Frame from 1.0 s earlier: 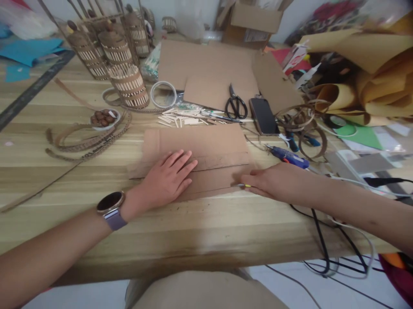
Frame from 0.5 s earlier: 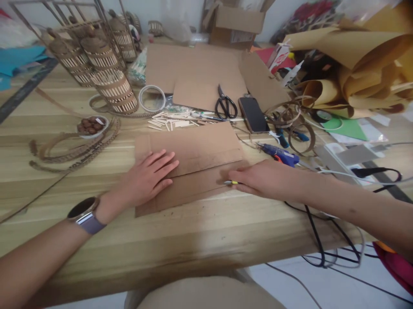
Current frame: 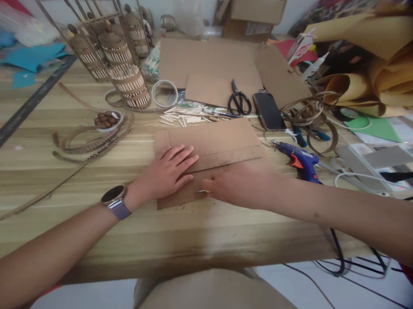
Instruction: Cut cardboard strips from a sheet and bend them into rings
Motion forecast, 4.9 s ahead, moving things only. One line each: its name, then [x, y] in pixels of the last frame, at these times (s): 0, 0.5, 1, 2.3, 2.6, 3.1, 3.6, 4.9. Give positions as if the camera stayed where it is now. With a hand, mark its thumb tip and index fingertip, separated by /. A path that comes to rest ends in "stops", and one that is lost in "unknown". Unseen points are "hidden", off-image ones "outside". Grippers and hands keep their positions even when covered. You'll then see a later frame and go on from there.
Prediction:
black and yellow utility knife: [208, 191] [204, 191] [199, 194] [206, 191] [203, 192] [200, 194] [248, 182] hidden
right hand: [215, 190]/[213, 189] [218, 188]/[206, 189] [223, 190]/[212, 195] [209, 192]/[205, 187] [214, 188]/[208, 189] [218, 188]/[208, 192] [246, 178]/[236, 178] [209, 193]/[197, 196]

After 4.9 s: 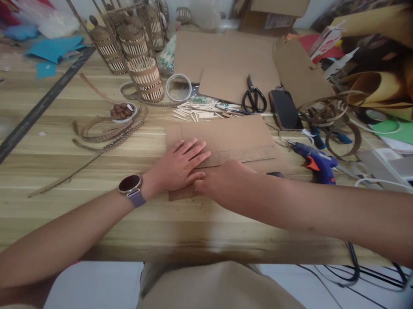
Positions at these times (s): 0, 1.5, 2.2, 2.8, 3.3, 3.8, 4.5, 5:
black and yellow utility knife: hidden hidden [201, 192] [182, 192] [186, 192] [190, 192] [173, 194] [172, 195]
right hand: [220, 188]/[208, 191] [212, 180]/[204, 186] [216, 185]/[209, 184] [206, 180]/[200, 182] [213, 181]/[203, 187] [205, 186]/[200, 180] [193, 183]/[193, 187] [220, 180]/[213, 187]

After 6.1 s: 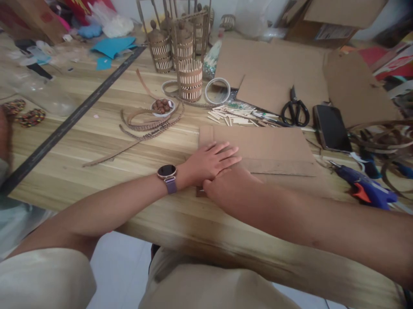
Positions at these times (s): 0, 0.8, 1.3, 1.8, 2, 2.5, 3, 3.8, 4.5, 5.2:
brown cardboard sheet: [256, 165] [256, 165] [251, 168] [254, 167] [261, 167] [281, 158] [278, 159] [240, 171] [240, 171] [244, 173]
black and yellow utility knife: [231, 174] [272, 147] [298, 143] [298, 143] [298, 143] [298, 143] [298, 143] [257, 127] [315, 159] [390, 232]
wide cardboard guide strip: [255, 166] [251, 161] [235, 135] stops
left hand: [228, 171]/[239, 159] [232, 167]/[238, 153] [219, 199]/[222, 178] [220, 202]/[223, 176] [222, 185]/[233, 170] [225, 158]/[230, 158] [241, 173]/[228, 160] [190, 191]/[215, 194] [183, 190]/[214, 194] [179, 187]/[210, 192]

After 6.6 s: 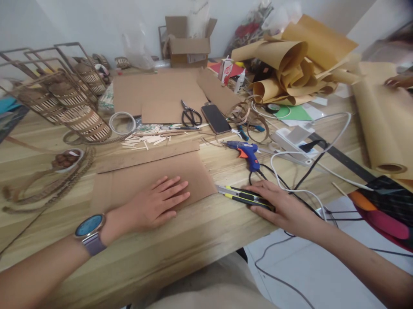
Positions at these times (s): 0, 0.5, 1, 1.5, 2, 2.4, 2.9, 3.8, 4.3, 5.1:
brown cardboard sheet: [154, 185] [153, 185] [153, 186] [153, 187] [153, 189] [154, 191] [155, 191] [156, 192] stops
black and yellow utility knife: [247, 197] [239, 195] [237, 188] [238, 185] [235, 187] [236, 184] [235, 189] [224, 184] [224, 185] [216, 195]
left hand: [175, 211]/[189, 195] [192, 200]/[205, 183] unknown
right hand: [251, 204]/[238, 189] [238, 204]/[233, 189] [238, 194]/[233, 182] [236, 190]/[233, 179] [234, 193]/[232, 180] [234, 188]/[233, 176] [234, 193]/[231, 181] [226, 191]/[223, 179] [222, 188]/[219, 176] [217, 199]/[213, 186]

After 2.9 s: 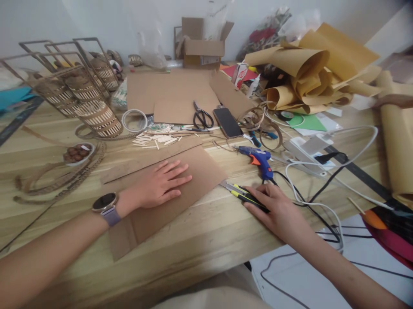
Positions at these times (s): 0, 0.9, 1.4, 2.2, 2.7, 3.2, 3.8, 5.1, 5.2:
black and yellow utility knife: [247, 197] [236, 190] [235, 190] [227, 201] [218, 209] [209, 221] [199, 232] [178, 254] [180, 257]
left hand: [180, 193]/[191, 178] [184, 187]/[192, 173] [173, 192]/[185, 174] [164, 202]/[176, 184] [165, 200]/[175, 182] [164, 198]/[174, 181] [152, 201]/[163, 184] [153, 198]/[164, 184] [153, 198]/[164, 184]
right hand: [245, 200]/[241, 187] [236, 197]/[233, 184] [233, 194]/[229, 182] [227, 205]/[223, 191] [219, 216]/[215, 200] [209, 228]/[206, 210] [200, 240]/[197, 220] [183, 264]/[177, 245] [183, 264]/[178, 245]

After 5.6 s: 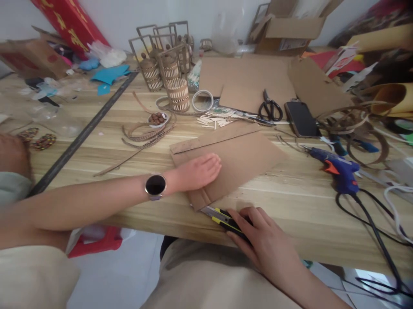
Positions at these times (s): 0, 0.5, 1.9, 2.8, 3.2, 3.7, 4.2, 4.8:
brown cardboard sheet: [226, 163] [226, 163] [225, 165] [226, 164] [228, 156] [229, 147] [220, 144] [223, 150]
black and yellow utility knife: [227, 221] [227, 220] [228, 218] [240, 212] [231, 201] [229, 191] [316, 160] [274, 145]
left hand: [212, 172]/[220, 168] [215, 179]/[222, 172] [209, 170]/[219, 161] [188, 169]/[187, 171] [191, 195]/[188, 189] [193, 178]/[188, 184] [175, 162]/[171, 177] [174, 162]/[172, 180]
right hand: [231, 227]/[227, 212] [232, 229]/[228, 211] [233, 225]/[228, 210] [243, 218]/[236, 204] [232, 208]/[226, 196] [229, 197]/[226, 184] [312, 169]/[298, 155] [198, 173]/[183, 163]

